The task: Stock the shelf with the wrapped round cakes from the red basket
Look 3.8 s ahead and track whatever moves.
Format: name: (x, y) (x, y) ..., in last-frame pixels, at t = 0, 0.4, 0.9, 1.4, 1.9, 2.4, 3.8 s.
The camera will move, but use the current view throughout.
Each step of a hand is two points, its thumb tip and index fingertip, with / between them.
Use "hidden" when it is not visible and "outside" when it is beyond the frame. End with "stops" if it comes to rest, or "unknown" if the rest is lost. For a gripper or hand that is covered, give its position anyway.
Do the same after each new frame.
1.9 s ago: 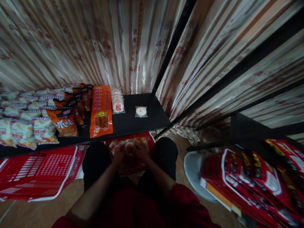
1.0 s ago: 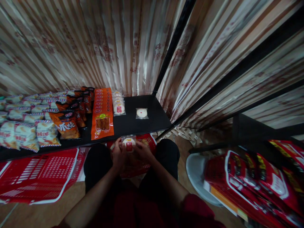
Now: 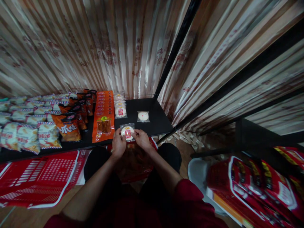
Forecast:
wrapped round white cake with red label: (127, 133) (126, 130) (126, 128) (124, 124) (122, 119) (122, 117) (122, 116)
left hand: (123, 135)/(120, 129) (125, 134)/(120, 127) (124, 133)/(120, 126) (123, 130)/(121, 122) (123, 128)/(121, 120) (122, 125)/(121, 118) (122, 124)/(120, 117)
right hand: (132, 134)/(132, 132) (131, 132)/(131, 131) (129, 129)/(129, 129) (128, 124)/(128, 125) (127, 119)/(127, 118) (126, 117)/(126, 116) (125, 116)/(127, 115)

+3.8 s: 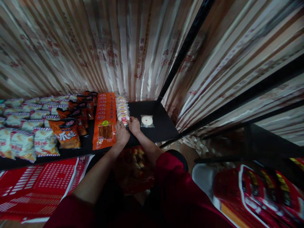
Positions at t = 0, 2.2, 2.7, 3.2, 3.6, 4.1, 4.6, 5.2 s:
left hand: (124, 130)/(122, 122) (127, 166)/(127, 165) unknown
right hand: (128, 121)/(129, 119) (132, 168)/(129, 166) (134, 159)/(132, 160) (138, 159)/(136, 159) (140, 160)/(139, 159) (140, 164)/(139, 163) (143, 171)/(139, 169) (144, 167)/(139, 159)

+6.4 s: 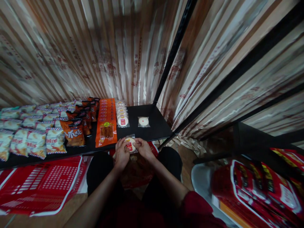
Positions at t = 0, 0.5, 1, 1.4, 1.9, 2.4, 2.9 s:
wrapped round white cake with red label: (130, 144) (127, 136) (125, 131) (125, 128) (124, 126) stops
left hand: (126, 148)/(130, 144) (126, 144)/(129, 137) (125, 140)/(124, 132) (126, 139)/(125, 129) stops
right hand: (133, 144)/(132, 142) (131, 136)/(130, 133) (130, 131)/(129, 129) (130, 127)/(129, 126) (128, 125)/(127, 123) (128, 125)/(128, 122) (131, 126)/(131, 121)

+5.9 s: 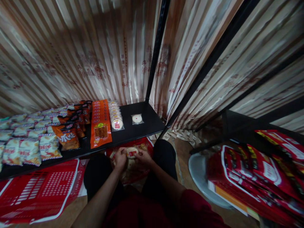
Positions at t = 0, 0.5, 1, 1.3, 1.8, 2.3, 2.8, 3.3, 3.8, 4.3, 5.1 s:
wrapped round white cake with red label: (132, 153) (133, 149) (136, 141) (137, 137) (136, 131) (135, 119) (131, 109) (127, 105) (124, 103) stops
left hand: (125, 150)/(127, 150) (126, 145)/(127, 146) (130, 140)/(131, 145) (132, 136)/(131, 141) (132, 129)/(132, 132) (131, 118)/(130, 116) (128, 111)/(127, 108) (130, 108)/(129, 107) (128, 106)/(127, 105) stops

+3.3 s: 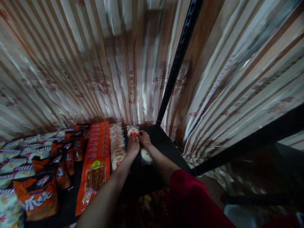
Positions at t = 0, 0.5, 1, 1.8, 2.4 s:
wrapped round white cake with red label: (133, 133) (129, 129) stops
left hand: (136, 137)/(135, 134) (134, 133)/(132, 131) (133, 131)/(132, 130) (133, 134)/(134, 133) (137, 152)/(139, 149)
right hand: (137, 134)/(137, 134) (134, 130)/(133, 129) (133, 130)/(132, 128) (136, 131)/(134, 129) (140, 145)/(136, 144)

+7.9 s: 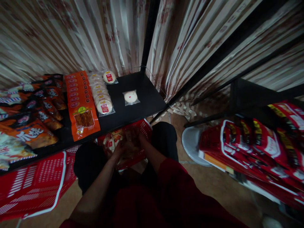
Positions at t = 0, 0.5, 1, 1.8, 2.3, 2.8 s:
wrapped round white cake with red dot: hidden hidden (129, 142) (131, 143) (130, 137) (126, 132)
left hand: (128, 148)/(125, 141) (131, 146)/(131, 143) (127, 142)/(127, 140) (125, 143)/(122, 143) (124, 136)/(122, 136) (119, 131)/(116, 130)

